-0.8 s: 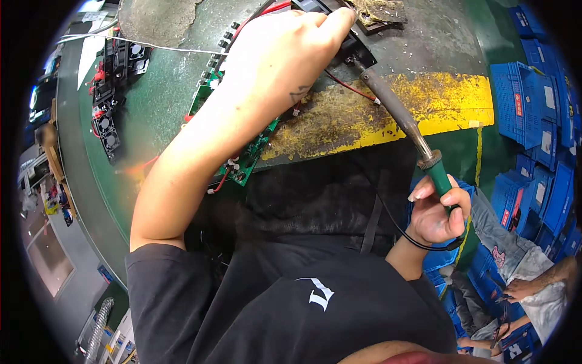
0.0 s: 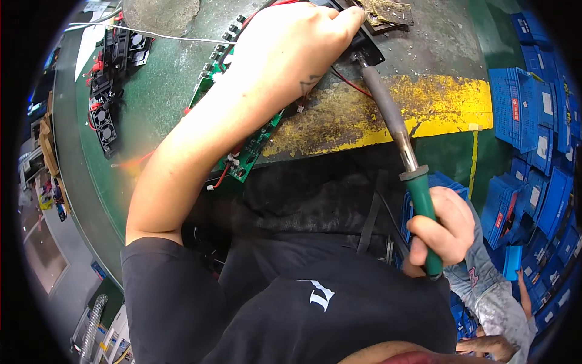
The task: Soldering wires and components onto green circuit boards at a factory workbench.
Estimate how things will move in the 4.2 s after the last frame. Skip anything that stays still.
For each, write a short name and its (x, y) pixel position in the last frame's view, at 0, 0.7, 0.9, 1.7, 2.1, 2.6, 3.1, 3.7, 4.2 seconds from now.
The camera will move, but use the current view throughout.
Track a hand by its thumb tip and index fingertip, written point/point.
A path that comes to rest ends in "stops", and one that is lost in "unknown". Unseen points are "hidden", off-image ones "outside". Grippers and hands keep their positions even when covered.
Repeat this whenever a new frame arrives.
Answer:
green-handled soldering iron: (404, 150) (438, 187) (457, 189) (457, 191) (442, 156) (387, 89) (360, 94) (361, 97) (428, 158)
green circuit board with wires: (246, 141) (246, 141) (246, 141) (246, 141) (247, 103) (242, 107) (248, 150) (252, 157) (252, 163)
black dual-fan panel: (358, 38) (364, 36) (342, 22) (342, 22) (342, 22) (337, 16) (303, 39) (318, 45) (317, 46)
silver solder wire: (164, 36) (155, 34) (126, 67) (121, 107) stops
left hand: (337, 30)/(345, 21) (329, 38)/(345, 20) (325, 108)/(365, 66) (173, 52)/(183, 32) (269, 33)/(278, 20) (264, 40)/(272, 25) (293, 84)/(283, 76) (301, 83)/(291, 79) (310, 82)/(313, 72)
right hand: (400, 259)/(415, 218) (439, 276)/(436, 244) (454, 267)/(452, 245) (459, 265)/(454, 244) (431, 230)/(430, 201) (356, 139)/(359, 128) (333, 150)/(335, 141) (337, 154)/(339, 146) (438, 247)/(427, 215)

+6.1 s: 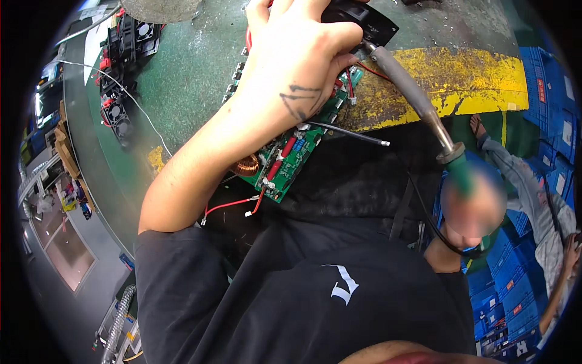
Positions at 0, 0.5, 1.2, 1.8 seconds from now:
left hand: (344, 61)/(350, 47) (347, 57)/(347, 45) (353, 46)/(351, 35) (350, 36)/(360, 24)
right hand: (480, 219)/(463, 204) (472, 219)/(459, 191) (486, 203)/(472, 185) (488, 202)/(474, 181)

